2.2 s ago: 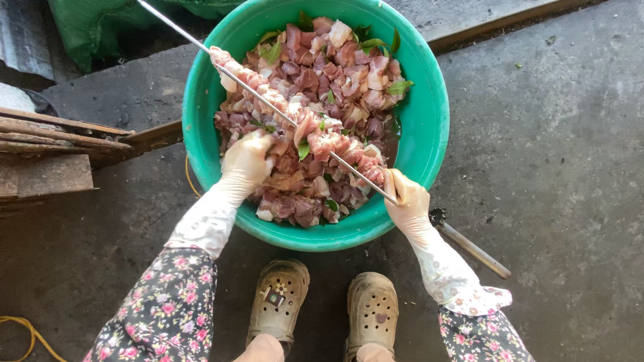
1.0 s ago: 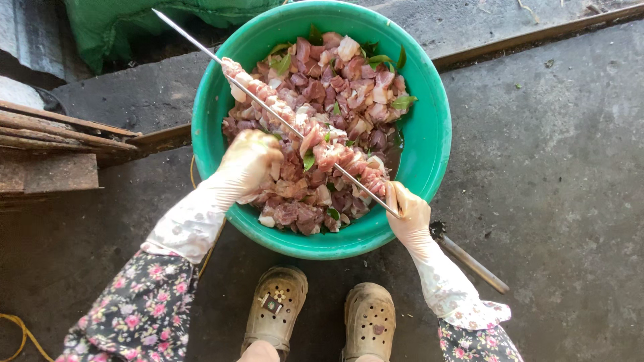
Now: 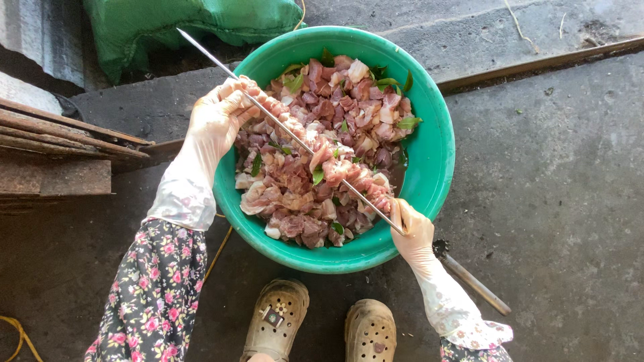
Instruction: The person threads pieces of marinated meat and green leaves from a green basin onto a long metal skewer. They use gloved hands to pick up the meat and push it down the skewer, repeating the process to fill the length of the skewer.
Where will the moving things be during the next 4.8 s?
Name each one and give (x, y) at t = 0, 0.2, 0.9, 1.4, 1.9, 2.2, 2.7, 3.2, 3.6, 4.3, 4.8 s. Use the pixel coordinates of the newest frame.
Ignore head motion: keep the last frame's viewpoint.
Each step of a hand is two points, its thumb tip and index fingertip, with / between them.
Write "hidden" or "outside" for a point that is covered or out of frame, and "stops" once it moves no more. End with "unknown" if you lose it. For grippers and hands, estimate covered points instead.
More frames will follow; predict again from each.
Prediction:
pink meat chunk: hidden hidden hidden hidden (294, 183) (252, 126) (250, 89) (308, 138) hidden hidden hidden
thin pink meat piece: hidden hidden hidden hidden hidden hidden hidden hidden (259, 162) (246, 104) (247, 90)
left hand: (242, 89)/(246, 83) (246, 91)/(251, 87) (236, 85)/(252, 101) (303, 162)/(303, 161) (308, 194)/(303, 189) (255, 131)/(257, 120) (255, 95)/(255, 82) (311, 160)/(293, 111) (254, 167)/(258, 160) (240, 99)/(250, 100) (240, 83)/(250, 82)

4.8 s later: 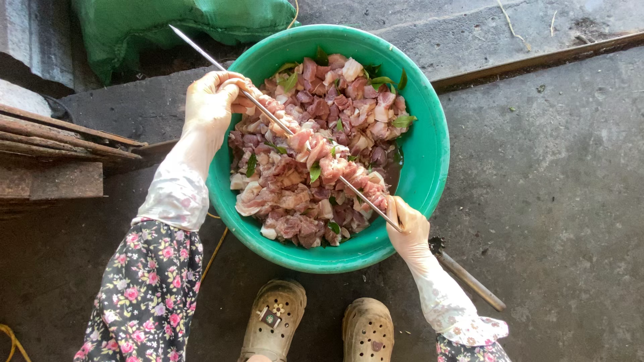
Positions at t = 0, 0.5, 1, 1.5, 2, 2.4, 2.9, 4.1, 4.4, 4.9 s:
long two-pronged metal skewer with meat: (313, 153) (311, 153) (310, 155) (310, 155) (314, 147) (310, 145) (329, 135) (328, 153) (322, 159) (317, 160)
thin pink meat piece: (243, 88) (247, 98) (249, 112) hidden hidden hidden hidden hidden hidden hidden
reddish meat chunk: hidden hidden hidden hidden hidden (264, 165) (278, 146) (247, 110) (250, 103) (251, 98)
left hand: (235, 82)/(245, 81) (252, 98)/(253, 90) (241, 109)/(248, 109) (268, 133)/(272, 143) (280, 168)/(278, 158) (264, 167)/(268, 160) (276, 148)/(286, 141) (243, 110)/(247, 98) (253, 102)/(256, 94) (247, 93)/(258, 91)
right hand: (390, 200)/(387, 201) (390, 199)/(387, 201) (392, 201)/(389, 201) (392, 198)/(390, 200) (393, 197)/(392, 203) (388, 195)/(386, 198) (384, 183)/(382, 182) (394, 211)/(389, 210) (391, 215)/(386, 214) (387, 216)/(386, 214)

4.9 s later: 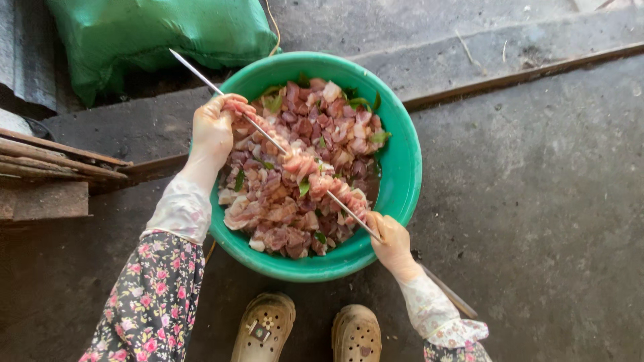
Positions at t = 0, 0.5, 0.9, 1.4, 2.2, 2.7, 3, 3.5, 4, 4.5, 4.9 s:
reddish meat chunk: (238, 108) (288, 157) hidden hidden hidden hidden hidden hidden hidden hidden hidden
reddish meat chunk: hidden hidden hidden hidden hidden (223, 117) (234, 106) (287, 153) hidden hidden hidden
pink meat chunk: hidden hidden hidden hidden hidden hidden hidden hidden hidden (241, 193) (234, 169)
left hand: (234, 102)/(245, 101) (281, 164)/(291, 150) (267, 206)/(260, 194) (255, 192)/(258, 186) (276, 205)/(271, 199) (222, 115)/(230, 113) (237, 118)/(242, 109) (281, 172)/(289, 153) (246, 221)/(245, 217) (246, 199)/(248, 185) (229, 170)/(241, 165)

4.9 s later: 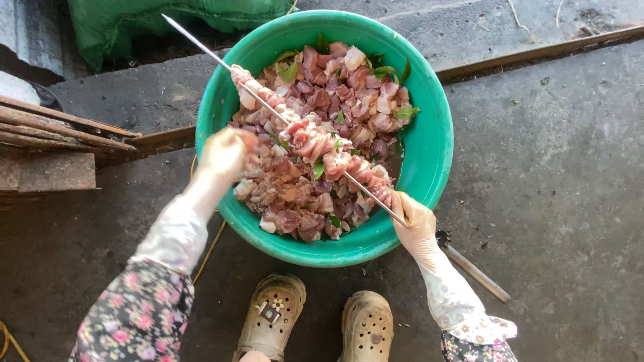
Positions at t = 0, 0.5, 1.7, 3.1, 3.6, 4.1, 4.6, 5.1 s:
pink meat chunk: (247, 144) (241, 77) hidden hidden hidden hidden hidden hidden
reddish meat chunk: hidden hidden (289, 225) (230, 85) (268, 104) hidden hidden hidden
pink meat chunk: hidden hidden hidden hidden hidden hidden (227, 107) (242, 89)
left hand: (241, 144)/(254, 139) (233, 79)/(240, 81) (290, 234)/(293, 223) (233, 90)/(236, 82) (262, 115)/(278, 103) (319, 226)/(320, 221) (228, 110)/(232, 101) (241, 99)/(246, 83)

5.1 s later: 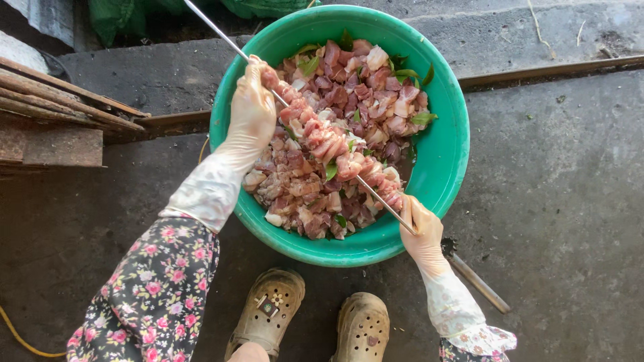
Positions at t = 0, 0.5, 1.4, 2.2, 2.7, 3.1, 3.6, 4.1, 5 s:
long two-pronged metal skewer with meat: (325, 142) (326, 141) (323, 140) (324, 139) (324, 141) (311, 142) (317, 139) (320, 139) (317, 145)
pink meat chunk: (265, 76) (281, 116) hidden hidden hidden hidden hidden hidden hidden
pale fatty meat chunk: hidden hidden (246, 70) (281, 112) (275, 111) (262, 115) (272, 114) (276, 116) hidden
white fatty meat chunk: hidden hidden hidden hidden hidden hidden (295, 174) (254, 68) (252, 82)
left hand: (263, 86)/(269, 71) (269, 130)/(274, 114) (255, 73)/(253, 76) (298, 194)/(304, 185) (305, 153)/(307, 145) (311, 203)/(306, 199) (301, 178)/(300, 177) (257, 81)/(266, 75) (251, 74)/(265, 76)

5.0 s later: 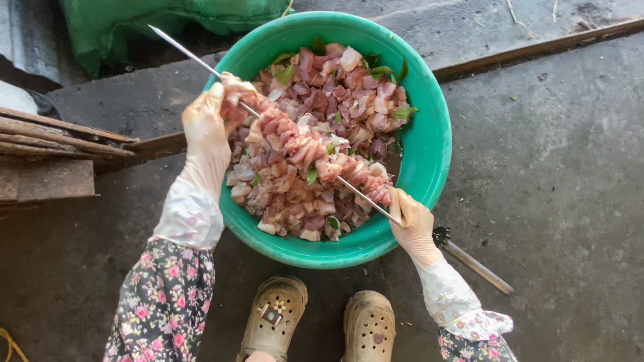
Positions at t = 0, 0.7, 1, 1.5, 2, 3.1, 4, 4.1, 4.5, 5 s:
white fatty meat chunk: (227, 96) (259, 120) (299, 147) (346, 168) (337, 170) (347, 170) (340, 173) stops
pink and white meat chunk: hidden hidden hidden hidden hidden (261, 180) (247, 160) (246, 159) (230, 125) (226, 82)
left hand: (225, 88)/(239, 89) (257, 122)/(258, 119) (298, 148)/(300, 152) (345, 168)/(349, 169) (328, 207)/(326, 206) (260, 175)/(260, 168) (242, 158)/(249, 146) (241, 156)/(251, 146) (224, 113)/(235, 105) (229, 80)/(220, 49)
right hand: (394, 193)/(389, 192) (392, 194)/(388, 193) (389, 196)/(385, 193) (380, 212)/(390, 203) (387, 211)/(389, 199) (391, 214)/(395, 205) (387, 218)/(391, 202) (387, 218)/(391, 202) (389, 215)/(393, 202) (388, 214)/(386, 201)

